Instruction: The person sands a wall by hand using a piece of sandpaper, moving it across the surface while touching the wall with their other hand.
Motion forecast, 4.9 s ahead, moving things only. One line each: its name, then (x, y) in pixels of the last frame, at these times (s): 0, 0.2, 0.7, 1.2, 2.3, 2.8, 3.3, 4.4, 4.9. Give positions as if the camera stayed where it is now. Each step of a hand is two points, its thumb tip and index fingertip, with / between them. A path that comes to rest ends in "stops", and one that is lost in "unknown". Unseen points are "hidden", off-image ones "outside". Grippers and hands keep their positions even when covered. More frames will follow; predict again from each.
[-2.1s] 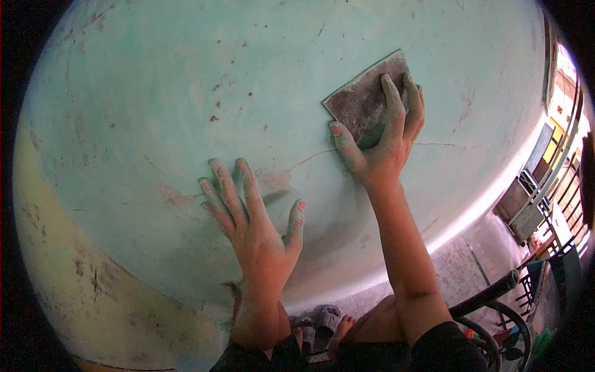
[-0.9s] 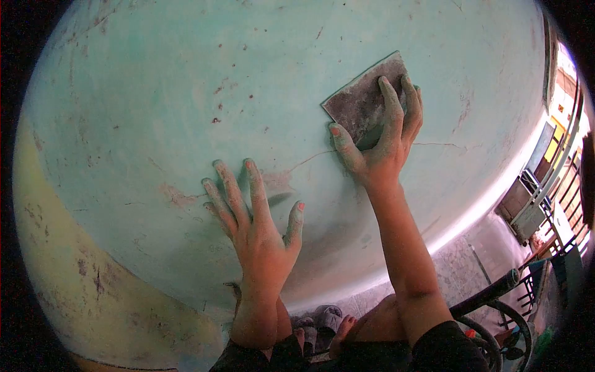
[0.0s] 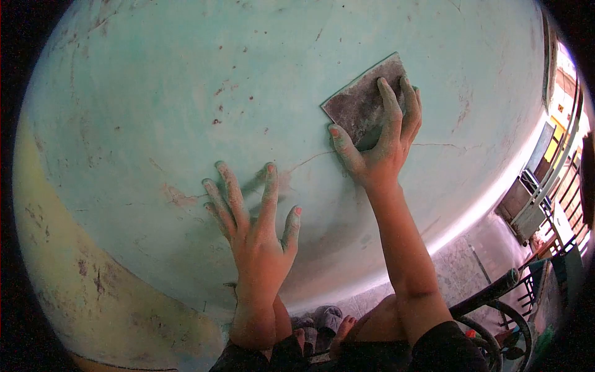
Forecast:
folded gray sandpaper: (368, 100) (368, 101) (367, 103) (336, 107) (357, 69) (343, 68) (341, 65) (350, 62) (339, 63)
right hand: (329, 127)/(383, 82) (330, 126)/(382, 83) (331, 127)/(382, 83) (307, 143)/(360, 87) (316, 88)/(378, 50) (303, 92)/(365, 50) (301, 90)/(368, 48) (314, 87)/(368, 48) (302, 93)/(354, 51)

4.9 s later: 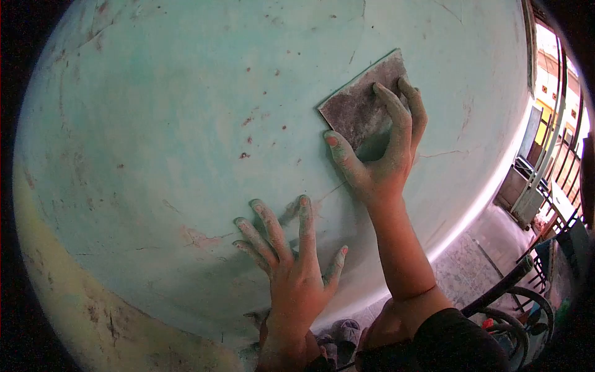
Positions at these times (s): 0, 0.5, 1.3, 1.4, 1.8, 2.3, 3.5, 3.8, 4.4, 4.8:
folded gray sandpaper: (366, 102) (365, 102) (362, 99) (363, 98) (362, 98) (363, 93) (352, 92) (351, 88) stops
left hand: (341, 252)/(301, 202) (343, 248)/(303, 201) (340, 246)/(302, 197) (340, 246)/(304, 197) (340, 248)/(299, 197) (341, 241)/(302, 189) (336, 237)/(296, 187) unknown
right hand: (327, 135)/(381, 89) (327, 135)/(379, 87) (324, 133)/(377, 85) (324, 132)/(377, 84) (324, 131)/(379, 84) (327, 120)/(377, 75) (318, 127)/(368, 79) (315, 122)/(367, 74) unknown

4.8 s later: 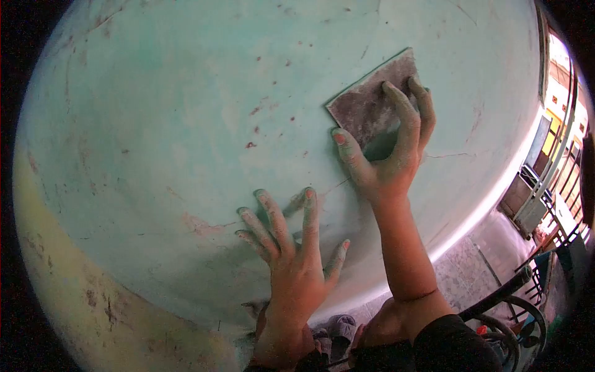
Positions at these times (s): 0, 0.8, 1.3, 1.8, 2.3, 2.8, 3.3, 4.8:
folded gray sandpaper: (375, 100) (367, 109) (364, 109) (423, 101) (411, 99) (409, 102) (408, 104) (403, 108)
left hand: (343, 246)/(307, 193) (346, 245)/(311, 194) (346, 248)/(310, 197) (338, 238)/(276, 202) (345, 243)/(281, 201) (349, 263)/(289, 211) (355, 285)/(313, 231) (353, 248)/(320, 202)
right hand: (337, 130)/(391, 87) (331, 143)/(382, 96) (339, 146)/(389, 95) (364, 118)/(431, 82) (366, 119)/(445, 88) (368, 120)/(440, 90) (363, 123)/(434, 89) (362, 129)/(424, 94)

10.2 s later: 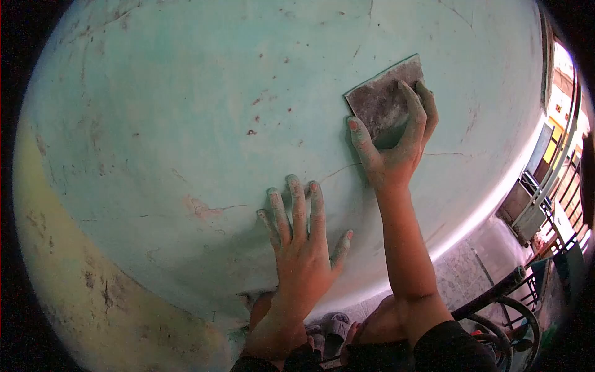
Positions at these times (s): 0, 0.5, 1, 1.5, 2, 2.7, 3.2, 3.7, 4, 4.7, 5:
folded gray sandpaper: (387, 100) (387, 101) (387, 102) (386, 102) (386, 103) (385, 102) (386, 101) (392, 104) (391, 102) (399, 104) (401, 105)

